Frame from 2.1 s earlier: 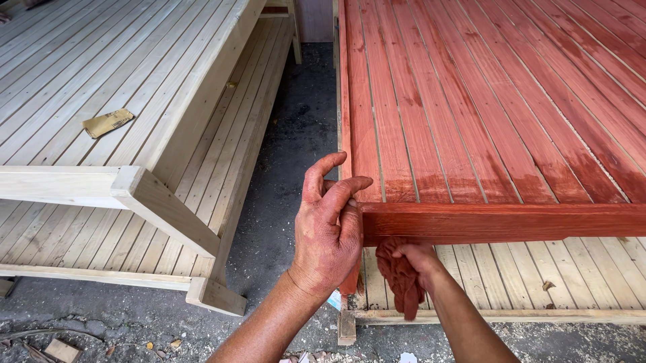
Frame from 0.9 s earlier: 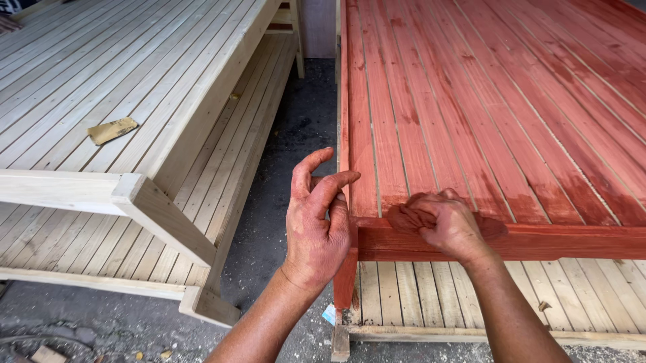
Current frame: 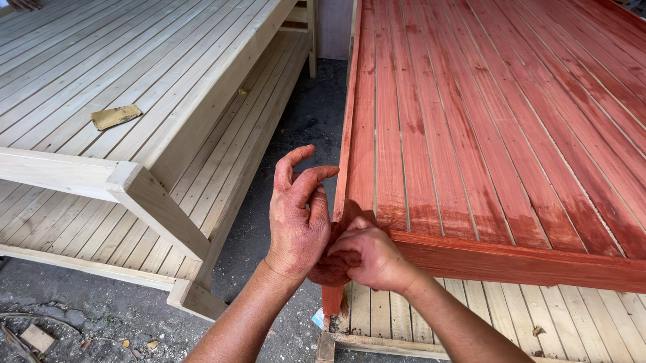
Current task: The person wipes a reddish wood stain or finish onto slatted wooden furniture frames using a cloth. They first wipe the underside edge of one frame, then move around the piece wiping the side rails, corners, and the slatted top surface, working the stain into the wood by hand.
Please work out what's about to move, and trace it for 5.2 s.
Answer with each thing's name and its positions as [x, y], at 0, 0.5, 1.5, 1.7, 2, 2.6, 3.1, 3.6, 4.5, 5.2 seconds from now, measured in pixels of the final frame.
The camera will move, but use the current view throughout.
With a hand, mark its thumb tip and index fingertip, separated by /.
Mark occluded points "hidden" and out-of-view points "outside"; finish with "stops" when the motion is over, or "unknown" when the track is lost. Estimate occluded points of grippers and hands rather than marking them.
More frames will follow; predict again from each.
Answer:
red-stained cloth: [333, 266] [365, 191] [349, 241] [341, 229] [339, 256] [327, 225] [342, 263] [338, 303] [336, 303] [351, 257]
left hand: [314, 190]/[332, 172] [399, 252]/[387, 143] [348, 225]/[333, 205] [339, 217]/[327, 204] [339, 247]/[325, 223] [327, 217]/[311, 195] [336, 252]/[327, 238] [339, 298]/[330, 285] [337, 301]/[327, 287] [355, 254]/[339, 228]
right hand: [350, 263]/[330, 249] [378, 191]/[366, 159] [419, 212]/[391, 206] [417, 228]/[385, 222] [424, 233]/[396, 227] [430, 220]/[404, 215] [411, 222]/[389, 217] [459, 274]/[438, 264] [440, 255]/[420, 252] [412, 192]/[392, 188]

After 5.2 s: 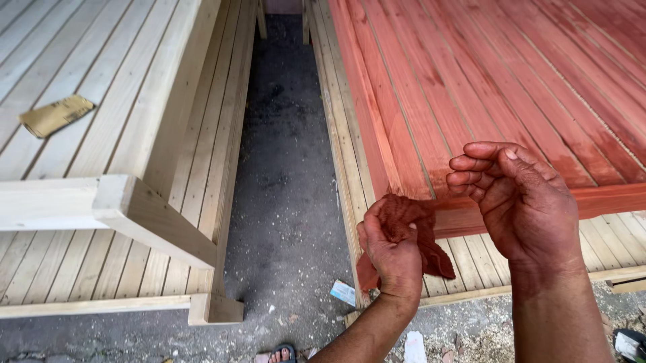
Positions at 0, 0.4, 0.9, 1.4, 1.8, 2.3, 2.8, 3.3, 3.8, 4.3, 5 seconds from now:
red-stained cloth: [406, 230] [387, 149] [415, 202] [380, 130] [434, 93] [484, 98] [500, 82] [509, 21] [501, 45] [577, 132] outside
left hand: [409, 226]/[385, 202] [384, 136]/[366, 104] [417, 229]/[450, 208] [401, 129]/[412, 119] [435, 65]/[440, 62] [482, 59]/[509, 82] [509, 55]/[523, 62] [521, 10]/outside [499, 54]/[514, 37] [601, 132]/[610, 128] [626, 226]/outside
right hand: [511, 150]/[477, 149] [623, 102]/[575, 106] outside/[620, 112] outside outside outside outside/[644, 188] [585, 165]/[574, 168] [552, 198]/[567, 206] [558, 196]/[587, 210] [561, 194]/[584, 209]

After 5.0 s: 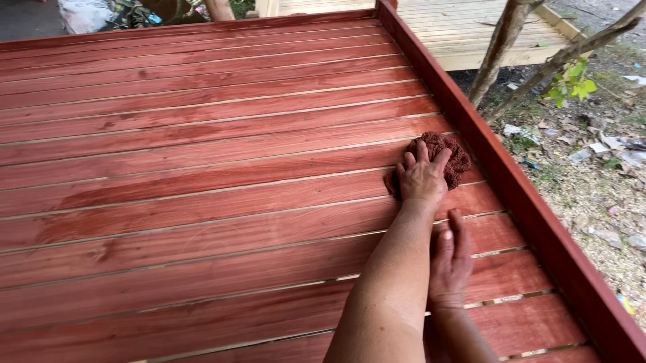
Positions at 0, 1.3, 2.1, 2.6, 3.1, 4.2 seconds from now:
red-stained cloth: [434, 161] [17, 205] [245, 176] [139, 184] outside outside
left hand: [432, 175]/[447, 150] [14, 195]/[3, 182] [238, 191]/[258, 167] [140, 194]/[151, 174] outside outside
right hand: [447, 231]/[453, 213] [234, 235]/[252, 221] [225, 235]/[239, 223] [191, 237]/[209, 226] [0, 247]/[26, 231] [8, 249]/[38, 233]

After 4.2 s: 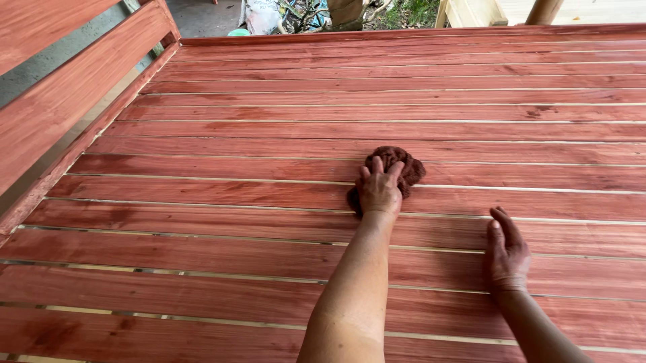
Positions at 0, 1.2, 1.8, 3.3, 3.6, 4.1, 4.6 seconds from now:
red-stained cloth: [392, 173] [108, 166] [129, 187] [296, 218] [354, 219] [404, 219] [504, 223]
left hand: [388, 182]/[401, 163] [113, 174]/[116, 157] [131, 202]/[126, 178] [322, 245]/[313, 193] [382, 251]/[376, 197] [433, 253]/[433, 201] [540, 258]/[539, 206]
right hand: [493, 221]/[493, 210] [370, 218]/[381, 209] [372, 214]/[380, 208] [461, 214]/[458, 207] [500, 227]/[495, 219] [557, 226]/[545, 218] outside

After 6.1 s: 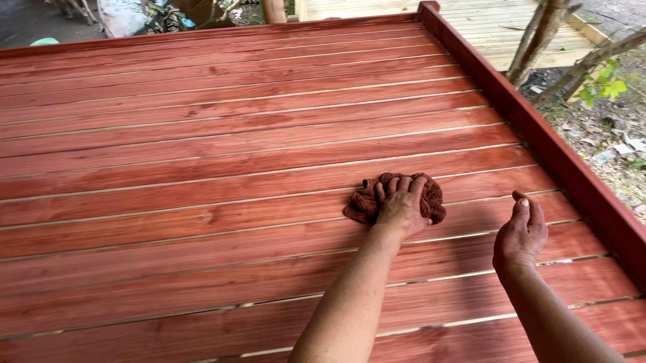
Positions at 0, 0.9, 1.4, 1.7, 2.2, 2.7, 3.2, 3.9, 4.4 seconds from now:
red-stained cloth: [398, 199] [490, 189] [340, 193] [262, 202] [290, 189] [284, 220] [384, 209] [144, 235] [192, 247]
left hand: [431, 223]/[423, 177] [511, 204]/[523, 172] [360, 208]/[355, 174] [284, 206]/[269, 178] [244, 168]/[252, 166] [307, 207]/[274, 181] [411, 215]/[413, 185] [162, 226]/[152, 206] [230, 229]/[211, 212]
right hand: [523, 201]/[513, 194] [564, 223]/[560, 213] [524, 227]/[522, 217] [461, 226]/[461, 217] [456, 224]/[457, 219] [452, 226]/[455, 220] [450, 232]/[457, 223] [457, 233]/[461, 222] [456, 228]/[458, 220]

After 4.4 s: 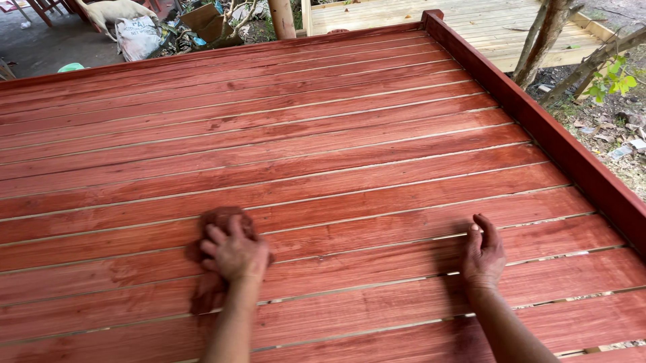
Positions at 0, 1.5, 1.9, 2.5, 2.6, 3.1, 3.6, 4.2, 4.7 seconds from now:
red-stained cloth: [222, 252] [414, 222] [290, 241] [154, 259] [129, 262] [17, 281] outside outside outside
left hand: [256, 234]/[239, 219] [442, 245]/[444, 215] [307, 260]/[315, 226] [173, 270]/[174, 239] [148, 274]/[148, 242] [31, 296]/[37, 261] outside outside outside
right hand: [475, 227]/[476, 219] [479, 227]/[470, 215] [340, 249]/[336, 238] [224, 234]/[226, 224] [202, 234]/[204, 224] [78, 262]/[86, 250] [39, 254]/[47, 245] outside outside

